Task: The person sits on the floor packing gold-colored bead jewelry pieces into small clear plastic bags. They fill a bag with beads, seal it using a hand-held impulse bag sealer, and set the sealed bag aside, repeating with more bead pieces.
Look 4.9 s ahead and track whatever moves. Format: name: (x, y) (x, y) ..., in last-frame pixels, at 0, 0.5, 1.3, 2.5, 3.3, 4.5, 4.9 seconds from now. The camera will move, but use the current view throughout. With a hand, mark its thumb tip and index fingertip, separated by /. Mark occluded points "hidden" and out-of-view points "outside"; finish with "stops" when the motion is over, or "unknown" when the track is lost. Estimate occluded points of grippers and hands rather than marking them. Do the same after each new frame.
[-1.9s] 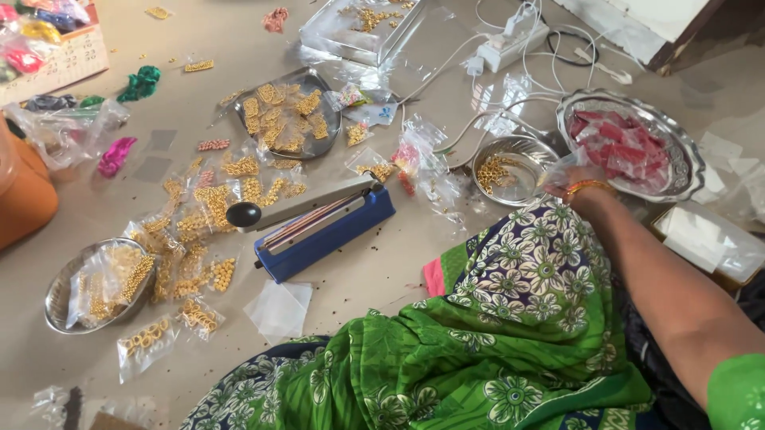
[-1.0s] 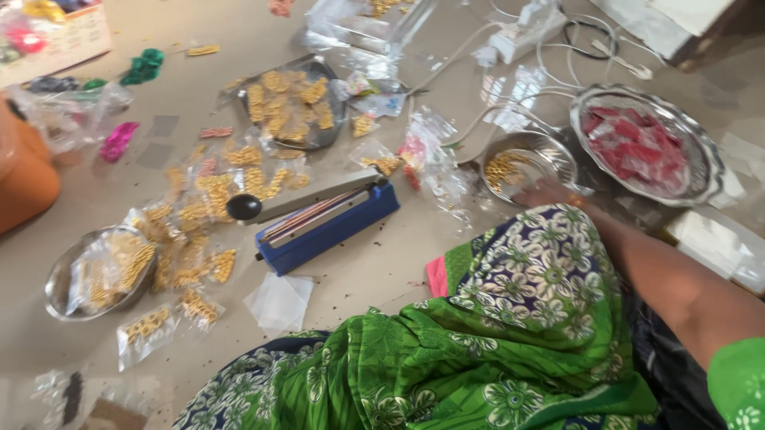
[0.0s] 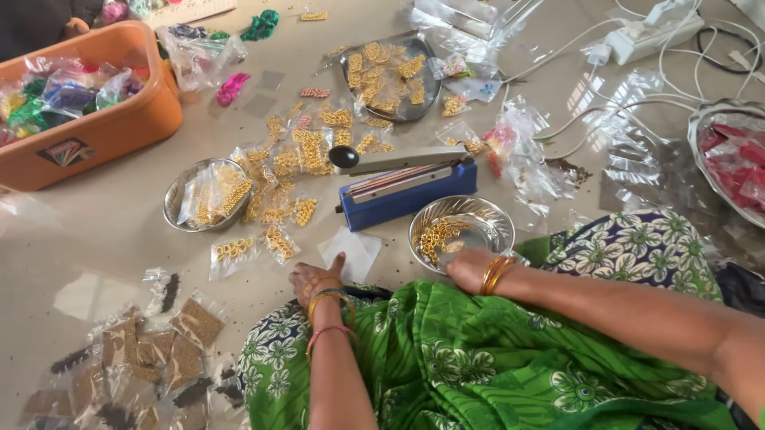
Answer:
small clear plastic bag: hidden (335, 255) (393, 231) (413, 255) (415, 255) (374, 279) (375, 278)
bunch of gold bead pieces: hidden hidden hidden hidden hidden (429, 244) (446, 218)
left hand: (345, 256)/(302, 272) (331, 267)/(322, 274) (399, 246)/(379, 236) (404, 266)/(404, 256) (401, 274)/(402, 278) (342, 262)/(371, 262) (345, 260)/(372, 262)
right hand: (460, 278)/(462, 275) (444, 282)/(448, 272) (432, 249)/(431, 250) (430, 263)/(431, 249) (426, 288)/(417, 275) (439, 252)/(426, 225) (442, 212)/(441, 209)

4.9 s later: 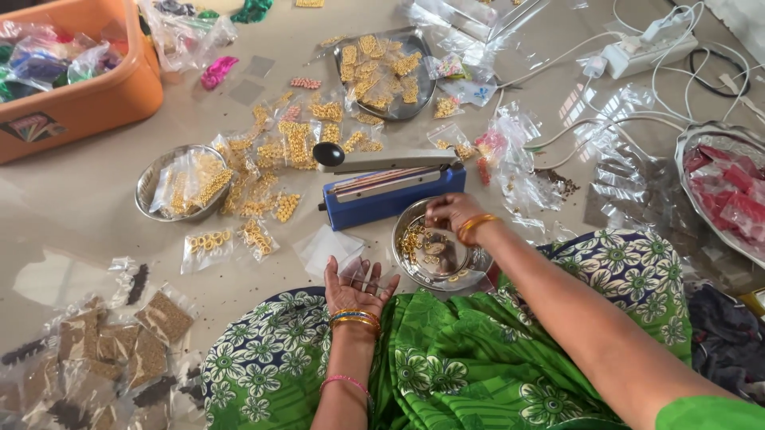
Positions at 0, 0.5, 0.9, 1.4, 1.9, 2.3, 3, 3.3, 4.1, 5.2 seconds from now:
bunch of gold bead pieces: (435, 220) (436, 210) (430, 214) (376, 275) stops
left hand: (329, 259)/(358, 262) (329, 258)/(357, 259) (331, 258)/(360, 262) (339, 255)/(372, 261) (314, 262)/(355, 266) (319, 260)/(357, 261) stops
right hand: (432, 213)/(431, 210) (447, 174)/(420, 190) (424, 193)/(410, 200) (399, 224)/(398, 218) (417, 254)/(411, 229) (431, 206)/(430, 205) (437, 198)/(421, 208) (439, 262)/(439, 255) (430, 258)/(428, 250) (439, 218)/(436, 214)

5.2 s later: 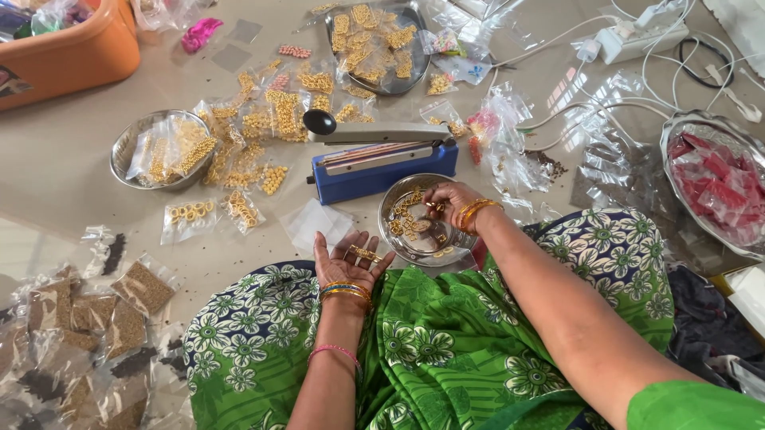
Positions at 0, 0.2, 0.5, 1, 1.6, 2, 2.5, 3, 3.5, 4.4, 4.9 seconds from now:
left hand: (315, 235)/(352, 238) (315, 236)/(353, 239) (320, 237)/(356, 239) (324, 239)/(358, 243) (324, 239)/(361, 236) (320, 242)/(354, 239) (319, 241)/(352, 238) (322, 240)/(354, 238) (324, 238)/(355, 237) (343, 234)/(371, 229) (365, 235)/(367, 227)
right hand: (432, 199)/(429, 195) (413, 217)/(413, 214) (410, 242)/(414, 229) (388, 211)/(391, 201) (406, 222)/(410, 202) (399, 235)/(393, 216) (419, 185)/(416, 187) (423, 174)/(406, 190) (409, 244)/(409, 238) (375, 209)/(376, 204) (378, 220)/(374, 210)

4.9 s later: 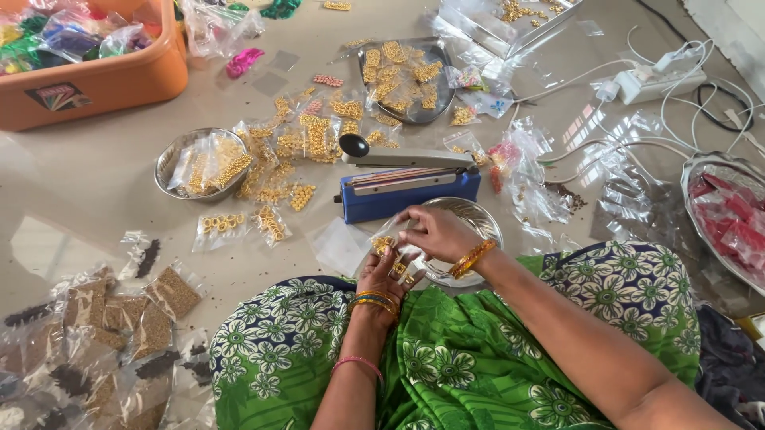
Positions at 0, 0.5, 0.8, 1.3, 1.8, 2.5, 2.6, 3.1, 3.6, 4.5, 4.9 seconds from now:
small clear plastic bag: (392, 252) (408, 247) (518, 203) (502, 213) stops
small clear plastic bag: hidden hidden hidden (318, 239) (311, 222) (385, 208) (359, 219) (408, 255) (411, 247) (394, 249) (389, 255)
bunch of gold bead pieces: (392, 258) (408, 249) (517, 204) (501, 212) stops
left hand: (387, 249)/(389, 242) (383, 245)/(390, 239) (338, 232)/(316, 242) (320, 244)/(304, 252) (307, 233)/(304, 232) (380, 229)/(388, 236) (381, 227)/(364, 224) (406, 253)/(398, 256) (405, 248)/(404, 246) (385, 257)/(386, 259) (381, 247)/(379, 255)
right hand: (402, 235)/(398, 225) (421, 234)/(412, 220) (520, 189)/(513, 177) (525, 189)/(530, 188) (517, 176)/(523, 176) (417, 236)/(414, 239) (425, 225)/(424, 228) (418, 253)/(422, 245) (417, 253)/(425, 245) (403, 279)/(399, 266) (404, 268)/(394, 248)

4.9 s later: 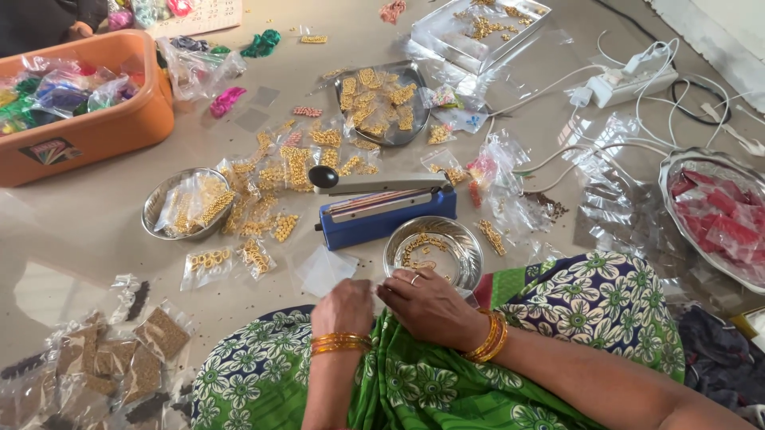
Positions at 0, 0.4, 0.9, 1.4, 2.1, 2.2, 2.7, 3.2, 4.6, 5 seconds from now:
small clear plastic bag: (375, 294) (373, 268) (353, 293) (355, 295) stops
few gold bead rings: hidden hidden hidden hidden hidden hidden hidden hidden (415, 259) (426, 237)
left hand: (368, 285)/(367, 292) (375, 255)/(358, 246) (327, 276)/(351, 275) (327, 280)/(353, 282) stops
right hand: (390, 307)/(379, 287) (390, 312)/(378, 261) (392, 237)/(389, 234) (417, 259)/(408, 248) (426, 265)/(409, 256) (426, 266)/(412, 253) (422, 260)/(419, 252) (416, 251)/(418, 248) (419, 268)/(410, 254) (422, 232)/(423, 228)

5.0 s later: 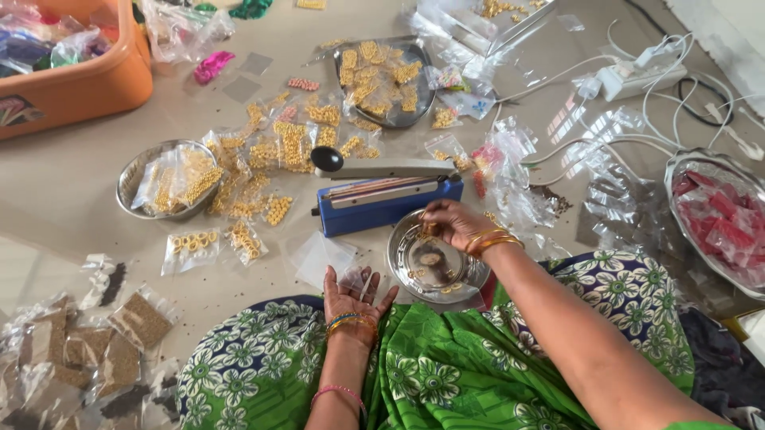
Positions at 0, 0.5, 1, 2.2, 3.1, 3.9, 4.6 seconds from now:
few gold bead rings: (429, 228) (422, 244) (413, 254) (362, 283) stops
right hand: (425, 222)/(425, 218) (418, 245)/(414, 241) (419, 268)/(416, 259) (433, 242)/(426, 236) (433, 248)/(420, 237) (416, 270)/(405, 254) (414, 269)/(399, 250)

